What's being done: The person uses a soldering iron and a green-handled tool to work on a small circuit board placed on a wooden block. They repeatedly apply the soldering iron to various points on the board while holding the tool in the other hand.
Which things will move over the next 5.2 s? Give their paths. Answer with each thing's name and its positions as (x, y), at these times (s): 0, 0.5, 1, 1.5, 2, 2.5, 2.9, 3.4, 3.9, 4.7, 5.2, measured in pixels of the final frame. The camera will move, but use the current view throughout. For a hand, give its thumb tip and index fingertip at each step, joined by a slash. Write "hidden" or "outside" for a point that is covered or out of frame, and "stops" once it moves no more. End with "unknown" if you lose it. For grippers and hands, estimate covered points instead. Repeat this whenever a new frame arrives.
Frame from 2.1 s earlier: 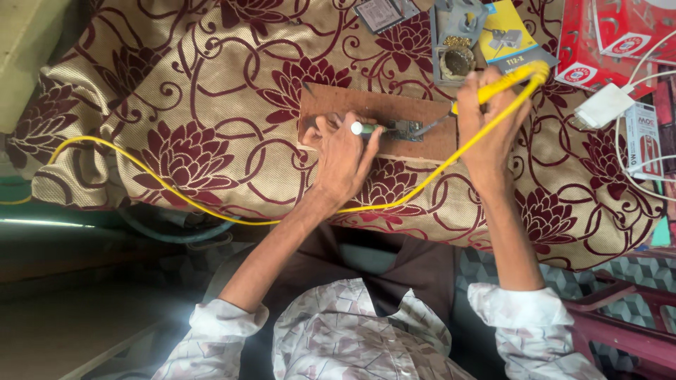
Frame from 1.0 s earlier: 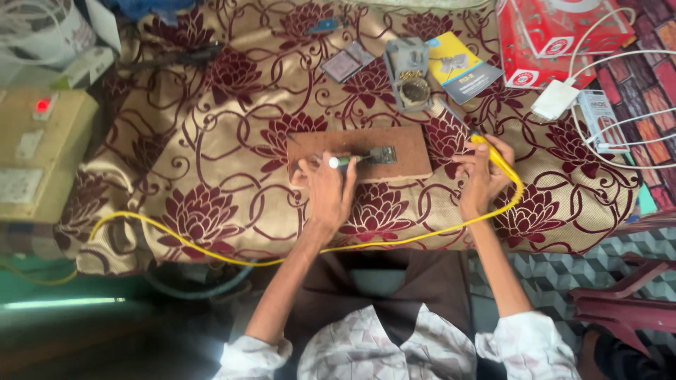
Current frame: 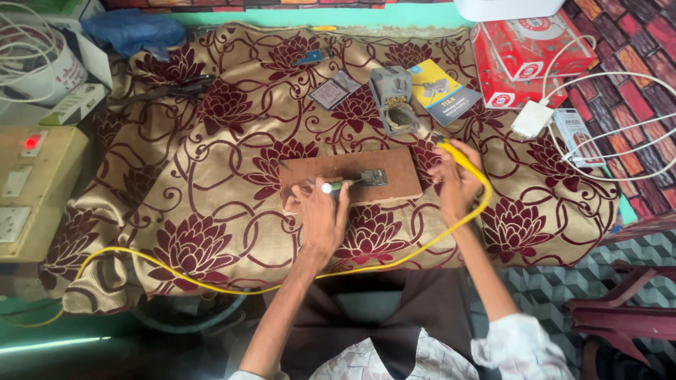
yellow soldering iron: (446, 147) (460, 199) (442, 196) (447, 190) (446, 185) (448, 185) (442, 184) (444, 172) (445, 169) (434, 160) (414, 131)
green-handled tool with white cap: (337, 186) (334, 186) (339, 185) (340, 185) (338, 184) (342, 181) (355, 191) (361, 190) (360, 185) stops
left hand: (346, 187)/(338, 184) (344, 187)/(327, 187) (350, 185)/(336, 185) (348, 187)/(343, 182) (347, 187)/(344, 179) (341, 189)/(344, 176) (353, 201)/(359, 186) (354, 201)/(359, 184) (351, 202)/(359, 179) (351, 203)/(355, 176) (351, 201)/(355, 173)
right hand: (444, 142)/(452, 129) (480, 186)/(468, 185) (443, 184)/(441, 181) (459, 179)/(451, 182) (458, 172)/(448, 174) (459, 173)/(449, 173) (449, 173)/(441, 173) (448, 159)/(444, 168) (456, 151)/(450, 159) (429, 149)/(428, 158) (401, 125)/(407, 136)

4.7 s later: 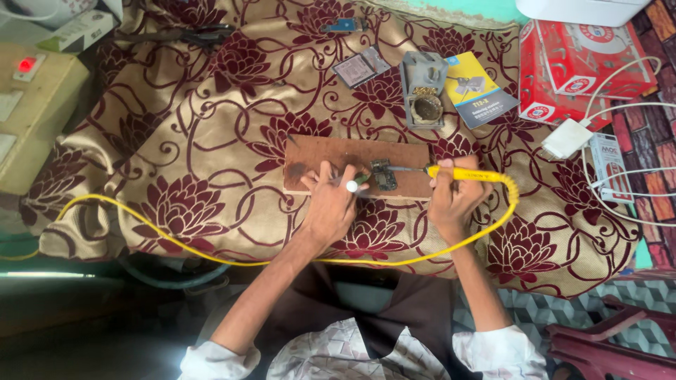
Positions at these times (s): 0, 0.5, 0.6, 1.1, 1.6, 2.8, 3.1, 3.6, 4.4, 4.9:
yellow soldering iron: (448, 173) (433, 137) (431, 140) (430, 152) (423, 162) (458, 188) (453, 191) (451, 194) (456, 189) (461, 192)
right hand: (445, 160)/(441, 169) (420, 129)/(424, 141) (420, 134)/(422, 146) (420, 146)/(421, 158) (409, 158)/(410, 160) (472, 178)/(461, 174) (468, 179)/(455, 181) (462, 186)/(451, 187) (468, 180)/(456, 181) (475, 185)/(462, 182)

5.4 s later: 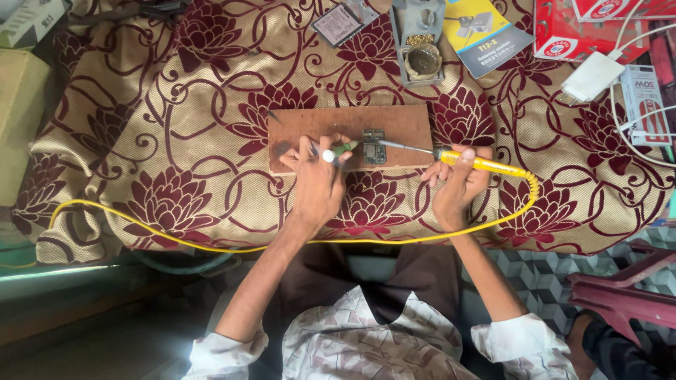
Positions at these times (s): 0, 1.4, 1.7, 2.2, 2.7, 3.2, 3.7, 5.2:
yellow soldering iron: (454, 158) (455, 157) (455, 157) (452, 159) (436, 123) (446, 149) (448, 161) (491, 108)
right hand: (471, 145)/(456, 145) (469, 146)/(454, 147) (470, 146)/(455, 146) (464, 145)/(452, 145) (422, 112)/(430, 138) (441, 131)/(441, 140) (469, 142)/(456, 145) (511, 92)/(508, 92)

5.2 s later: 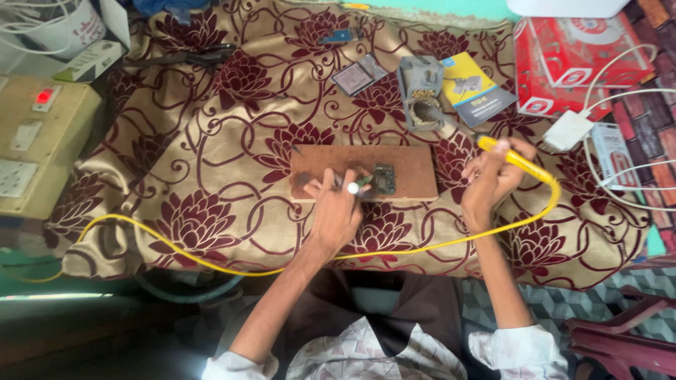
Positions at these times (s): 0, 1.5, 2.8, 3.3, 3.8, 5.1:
yellow soldering iron: (492, 146) (475, 185) (463, 194) (458, 195) (463, 195) (466, 191)
right hand: (508, 133)/(506, 134) (501, 177)/(481, 170) (481, 184)/(467, 180) (472, 187)/(461, 184) (480, 188)/(467, 184) (480, 191)/(471, 184)

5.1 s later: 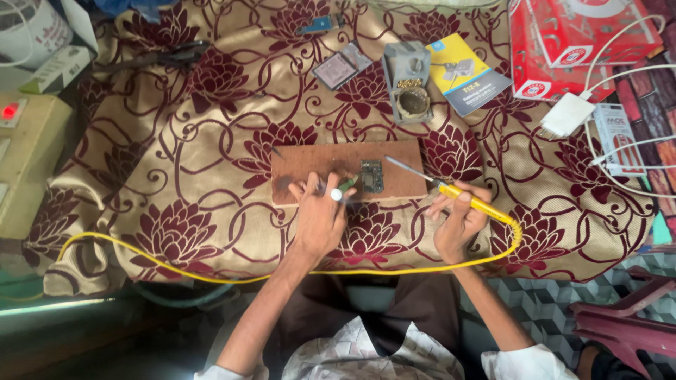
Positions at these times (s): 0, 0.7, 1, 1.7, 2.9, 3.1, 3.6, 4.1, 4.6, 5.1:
yellow soldering iron: (452, 192) (441, 198) (441, 198) (444, 193) (440, 194) (446, 195) (481, 163) (459, 128) (459, 129) (457, 183)
right hand: (466, 192)/(457, 184) (450, 195)/(443, 191) (450, 193)/(443, 190) (451, 184)/(444, 183) (448, 185)/(437, 181) (453, 192)/(442, 185) (495, 166)/(490, 156) (463, 126)/(461, 116) (470, 123)/(465, 117) (489, 179)/(464, 178)

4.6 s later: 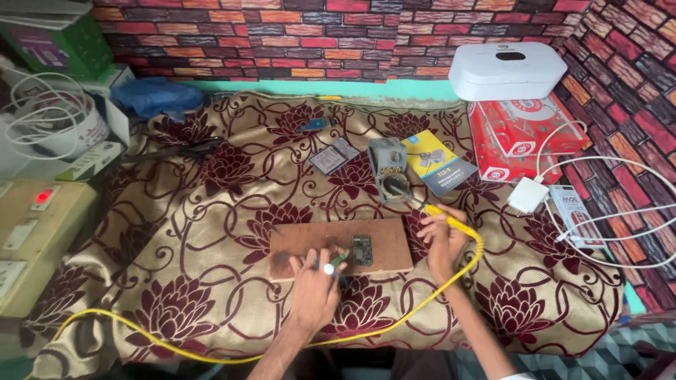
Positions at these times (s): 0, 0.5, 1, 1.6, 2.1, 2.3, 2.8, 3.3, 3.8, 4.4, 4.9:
yellow soldering iron: (435, 212) (440, 260) (435, 259) (427, 268) (422, 264) (414, 239) (410, 222) (415, 231) (427, 244) (432, 271) (428, 274)
right hand: (444, 208)/(440, 202) (467, 256)/(445, 254) (454, 256)/(438, 254) (440, 266)/(435, 268) (428, 258)/(427, 263) (409, 226)/(413, 239) (406, 210)/(407, 226) (411, 222)/(413, 236) (438, 231)/(429, 233) (446, 269)/(438, 264) (437, 274)/(432, 268)

